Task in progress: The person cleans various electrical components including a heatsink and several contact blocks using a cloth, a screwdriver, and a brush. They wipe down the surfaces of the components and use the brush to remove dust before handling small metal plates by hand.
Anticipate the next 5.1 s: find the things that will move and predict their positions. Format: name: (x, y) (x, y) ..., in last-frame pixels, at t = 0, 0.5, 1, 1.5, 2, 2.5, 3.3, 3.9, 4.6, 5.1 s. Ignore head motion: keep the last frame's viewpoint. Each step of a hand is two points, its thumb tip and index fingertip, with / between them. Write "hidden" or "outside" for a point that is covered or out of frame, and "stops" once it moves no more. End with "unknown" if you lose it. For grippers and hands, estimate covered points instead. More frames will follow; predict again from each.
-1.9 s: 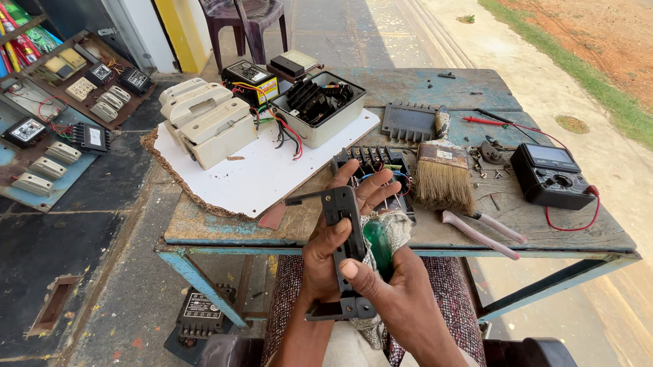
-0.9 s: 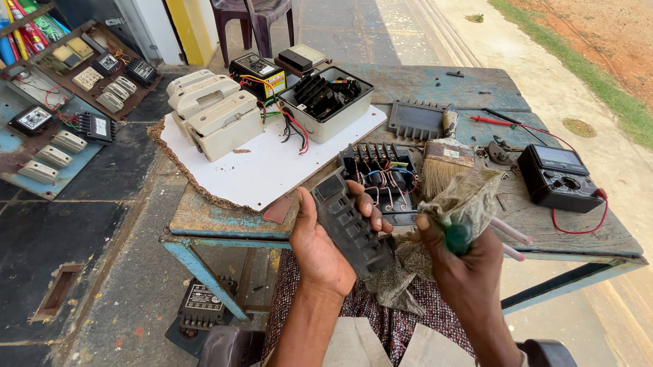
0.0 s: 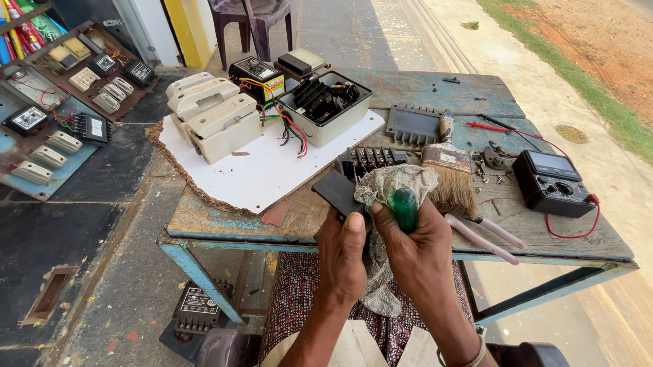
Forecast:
black ribbed terminal block: (341, 200) (353, 199) (354, 234) (342, 231) (372, 173) (381, 138) (386, 132) (392, 109) stops
speckled grey cloth: (393, 192) (402, 210) (405, 222) (415, 250) (464, 181) (430, 161) (427, 137) (406, 129) (421, 114) (421, 114)
green-handled screwdriver: (404, 209) (396, 258) (448, 237) (471, 261) (602, 92) (490, 62) (458, 34) (441, 58) (459, 45) (426, 107)
black relay base with coils and wires: (371, 165) (371, 165) (371, 165) (371, 165) (371, 165) (371, 165) (371, 165) (401, 104) (399, 127) (379, 156)
left hand: (353, 219)/(360, 191) (350, 213)/(371, 209) (314, 191)/(362, 199) (288, 195)/(342, 195) (358, 118)/(368, 135) (377, 97)/(380, 98) (392, 108)/(389, 105) (378, 190)/(367, 137) (368, 196)/(364, 143) (361, 207)/(330, 151)
right hand: (375, 208)/(375, 206) (377, 261)/(376, 238) (401, 229)/(429, 240) (433, 249)/(442, 246) (526, 100)/(532, 85) (452, 128)/(453, 133) (439, 117)/(451, 104) (405, 139)/(435, 99) (434, 131)/(456, 92) (391, 168)/(384, 141)

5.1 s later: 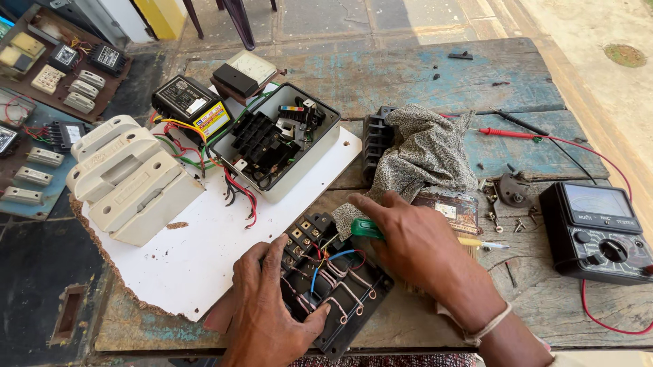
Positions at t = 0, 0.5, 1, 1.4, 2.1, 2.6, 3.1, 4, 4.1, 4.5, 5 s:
black ribbed terminal block: (377, 141) (377, 141) (377, 141) (377, 141) (377, 141) (357, 136) (367, 140) (385, 89) (386, 94) (370, 176) (368, 182)
speckled grey cloth: (423, 153) (423, 153) (423, 153) (423, 153) (423, 153) (423, 153) (425, 139) (354, 153) (344, 159) (330, 240) (351, 261)
green-handled screwdriver: (393, 232) (383, 212) (407, 234) (375, 242) (305, 185) stops
black relay base with coils and wires: (329, 280) (322, 280) (337, 274) (340, 287) (237, 262) (198, 261) (209, 264) stops
left hand: (324, 310)/(278, 229) (331, 325)/(269, 234) (326, 332)/(371, 236) (323, 338)/(359, 243) (238, 311)/(226, 209) (273, 296)/(251, 213) (334, 276)/(327, 218) (347, 243)/(331, 174) (354, 222)/(331, 184) (288, 227)/(306, 185) (336, 260)/(348, 204)
right hand: (366, 246)/(358, 199) (378, 211)/(384, 189) (477, 188)/(459, 173) (440, 204)/(421, 185) (331, 188)/(356, 162) (334, 160)/(353, 113) (356, 186)/(366, 115) (346, 138)/(407, 63) (341, 140)/(413, 67) (331, 205)/(388, 146) (348, 222)/(379, 143)

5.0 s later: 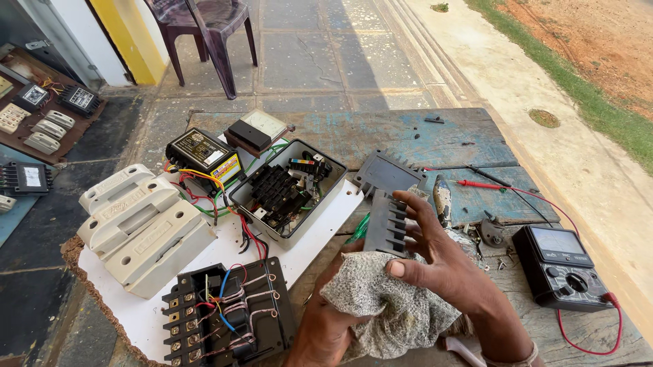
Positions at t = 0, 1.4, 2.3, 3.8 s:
black ribbed terminal block: (389, 226) (457, 222) (375, 289) (369, 274)
speckled grey cloth: (393, 301) (396, 269) (425, 252) (416, 273)
wide paintbrush: (447, 224) (447, 224) (447, 224) (454, 239)
left hand: (370, 301)/(372, 247) (336, 248)/(351, 242) (370, 260)/(364, 264) (369, 282)/(369, 245)
right hand: (391, 265)/(395, 192) (471, 221)/(478, 185) (353, 301)/(382, 265) (458, 242)/(459, 242)

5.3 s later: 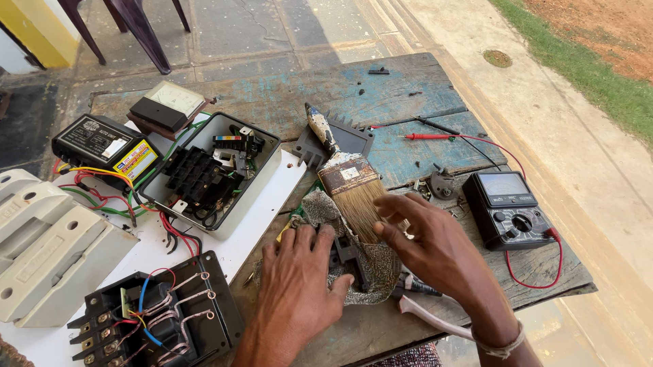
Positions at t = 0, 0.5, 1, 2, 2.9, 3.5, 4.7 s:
black ribbed terminal block: (345, 261) (315, 239) (314, 237) (270, 273) (279, 268) stops
speckled grey cloth: (352, 245) (312, 214) (306, 212) stops
pink-handled pliers: (420, 301) (420, 301) (420, 301) (420, 301) (420, 301) (427, 286) (455, 252)
left hand: (347, 281)/(326, 225) (321, 264)/(295, 227) (317, 259)/(291, 229) (330, 264)/(328, 211) (365, 297)/(375, 261) (394, 285)/(396, 255) (337, 277)/(331, 246)
right hand: (373, 226)/(377, 202) (365, 271)/(357, 243) (345, 265)/(338, 213) (409, 232)/(401, 212) (468, 216)/(453, 214) (416, 308)/(419, 265) (340, 215)/(345, 187)

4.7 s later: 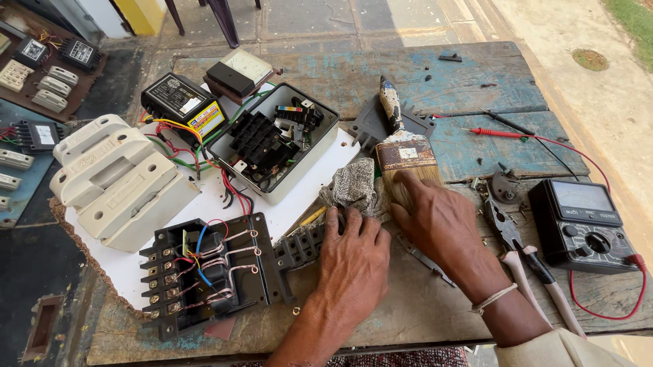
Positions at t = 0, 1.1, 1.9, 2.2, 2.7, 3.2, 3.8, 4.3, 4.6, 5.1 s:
reddish sandpaper piece: (219, 328) (219, 328) (219, 328) (230, 317) (251, 326) (249, 305) (384, 303) (411, 292) (408, 298) (398, 295)
small metal contact plate: hidden hidden hidden hidden hidden hidden (453, 277) (492, 279) (440, 300) (418, 297)
left hand: (377, 266)/(375, 234) (424, 240)/(414, 210) (217, 358)/(197, 355) (235, 334)/(220, 339) (245, 360)/(239, 364) (242, 337)/(233, 327) (369, 319)/(360, 313) (392, 314)/(394, 284) (389, 319)/(390, 282) (389, 310)/(385, 281)
right hand: (391, 204)/(399, 177) (425, 207)/(427, 197) (257, 309)/(271, 290) (258, 306)/(271, 286) (312, 328)/(313, 312) (281, 316)/(283, 300) (458, 282)/(460, 281) (501, 287)/(486, 261) (452, 305)/(437, 284) (421, 312)/(407, 293)

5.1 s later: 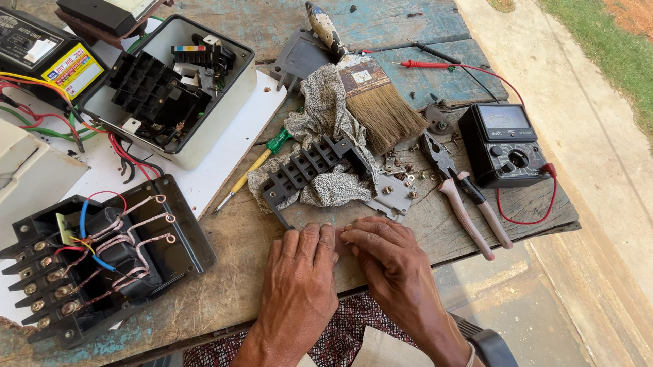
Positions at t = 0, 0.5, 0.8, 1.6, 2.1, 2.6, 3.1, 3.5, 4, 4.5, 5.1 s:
small metal contact plate: (363, 241) (342, 243) (337, 248) (337, 250) (345, 248) (333, 245) (342, 239) (331, 246) (334, 244) (340, 248) (348, 251)
left hand: (335, 259)/(329, 231) (329, 265)/(324, 231) (329, 264)/(325, 230) (324, 269)/(325, 236) (329, 268)/(325, 239) (332, 262)/(327, 236) (332, 263)/(326, 238) (330, 262)/(323, 238) (328, 262)/(324, 234) stops
right hand: (367, 254)/(351, 239) (349, 248)/(345, 232) (348, 257)/(344, 239) (347, 255)/(344, 246) (342, 254)/(339, 243) (346, 255)/(344, 243) (346, 246)/(344, 234) (343, 251)/(342, 243) (344, 256)/(343, 245) (339, 253)/(337, 242) (346, 256)/(345, 247)

